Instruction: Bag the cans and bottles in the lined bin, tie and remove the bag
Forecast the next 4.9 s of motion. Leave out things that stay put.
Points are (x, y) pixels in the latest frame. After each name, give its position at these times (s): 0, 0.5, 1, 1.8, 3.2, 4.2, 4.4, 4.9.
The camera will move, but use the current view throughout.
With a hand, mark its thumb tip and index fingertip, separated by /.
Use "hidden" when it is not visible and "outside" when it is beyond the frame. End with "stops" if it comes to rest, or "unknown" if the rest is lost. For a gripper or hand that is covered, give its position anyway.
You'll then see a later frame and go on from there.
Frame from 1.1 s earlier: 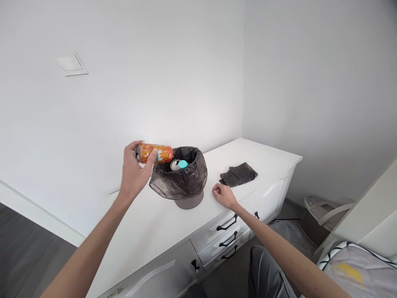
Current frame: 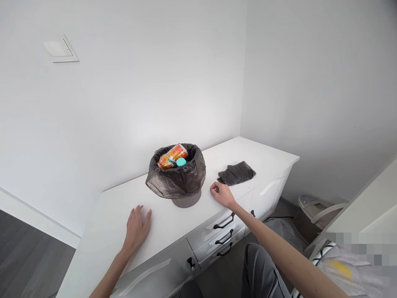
black plastic trash bag: (177, 176) (177, 176) (177, 176) (177, 175) (173, 156) stops
left hand: (150, 207)/(145, 204) (151, 218)/(147, 209) (149, 218)/(146, 208) (147, 202)/(152, 199) (117, 180)/(126, 173) (160, 133)/(164, 144) (165, 143)/(169, 143) (169, 150)/(166, 161)
right hand: (214, 191)/(212, 193) (213, 190)/(211, 192) (213, 191)/(211, 192) (201, 160)/(202, 167) (222, 167)/(217, 162) unknown

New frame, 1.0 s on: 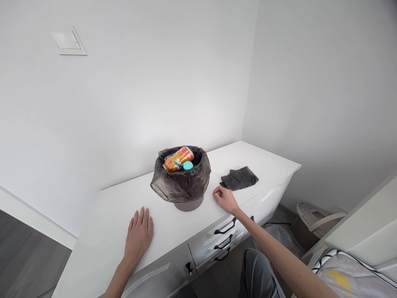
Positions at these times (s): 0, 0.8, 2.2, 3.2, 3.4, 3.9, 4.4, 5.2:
black plastic trash bag: (181, 180) (182, 177) (180, 158) (181, 158) (184, 160) (184, 159) (179, 164) (176, 167)
left hand: (151, 220)/(147, 210) (151, 203)/(154, 201) (122, 180)/(131, 173) (173, 134)/(176, 146) (176, 145)/(180, 145) (180, 152)/(176, 164) (171, 146)/(171, 156) (166, 150)/(166, 156)
right hand: (217, 195)/(214, 196) (207, 164)/(208, 170) (230, 172)/(224, 167) unknown

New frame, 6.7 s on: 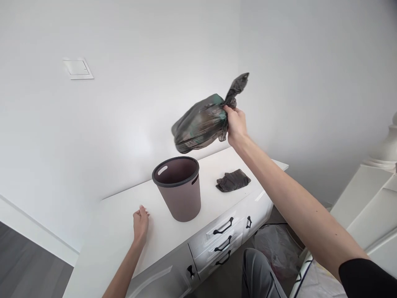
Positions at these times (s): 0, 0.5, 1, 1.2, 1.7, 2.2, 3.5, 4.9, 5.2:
black plastic trash bag: (202, 124) (220, 158) (217, 160) (215, 160) (220, 162) stops
left hand: (142, 201)/(146, 209) (152, 208)/(154, 214) (154, 207)/(156, 214) (154, 208)/(156, 214) (155, 207)/(157, 214) (155, 208)/(157, 215) (156, 208)/(159, 214) (160, 208)/(161, 215) (164, 209)/(165, 216)
right hand: (221, 100)/(217, 108) (225, 147)/(226, 148) (218, 146)/(220, 150) (216, 151)/(220, 150) (230, 154)/(233, 154) (234, 161)/(234, 162) (217, 195)/(216, 188) (220, 187)/(224, 180) (220, 188)/(224, 181)

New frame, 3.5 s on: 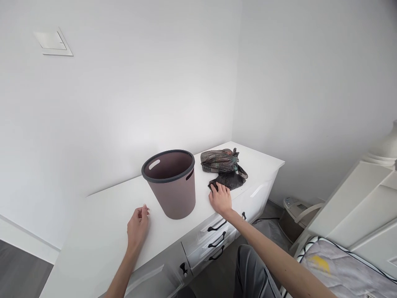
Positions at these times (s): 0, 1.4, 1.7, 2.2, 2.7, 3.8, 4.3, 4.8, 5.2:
black plastic trash bag: (228, 180) (233, 180) (233, 180) (233, 180) (233, 180) (208, 229) (207, 227) (205, 214) (206, 217)
left hand: (146, 206)/(149, 212) (150, 206)/(152, 214) (155, 208)/(156, 215) (156, 208)/(156, 215) (156, 208)/(157, 215) (132, 244)/(136, 248) (185, 239)/(178, 255) (185, 235)/(180, 223) (197, 272)/(203, 271)
right hand: (212, 191)/(211, 184) (216, 183)/(220, 176) (216, 184)/(219, 177) (216, 184)/(219, 178) (217, 184)/(220, 178) (217, 198)/(207, 203) (234, 193)/(219, 191) (232, 192)/(216, 190) (241, 189)/(223, 184)

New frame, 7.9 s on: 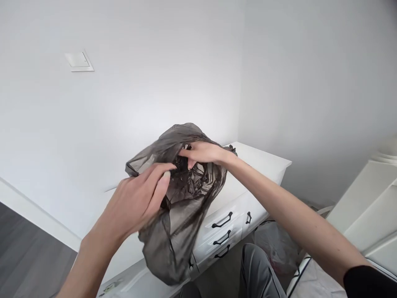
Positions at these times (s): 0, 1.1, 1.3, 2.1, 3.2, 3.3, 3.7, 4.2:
black plastic trash bag: (180, 190) (176, 170) (175, 171) (178, 181) (199, 175) (212, 171) (239, 157) (242, 157)
small mauve waste bin: (180, 180) (180, 180) (180, 180) (177, 185) (198, 180) (212, 175) (238, 162) (241, 161)
right hand: (172, 158)/(182, 165) (188, 145)/(182, 147) (187, 144)/(183, 145) (192, 186)/(189, 167) (201, 170)/(205, 170) (214, 165)/(218, 166) (242, 152)/(246, 152) (205, 183)/(204, 175)

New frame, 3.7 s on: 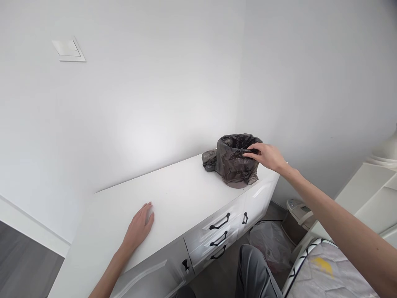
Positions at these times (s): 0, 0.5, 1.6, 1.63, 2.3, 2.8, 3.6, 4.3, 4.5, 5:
right hand: (243, 152)/(246, 152) (205, 184)/(203, 175) (198, 192)/(198, 185) (198, 192)/(198, 185) unknown

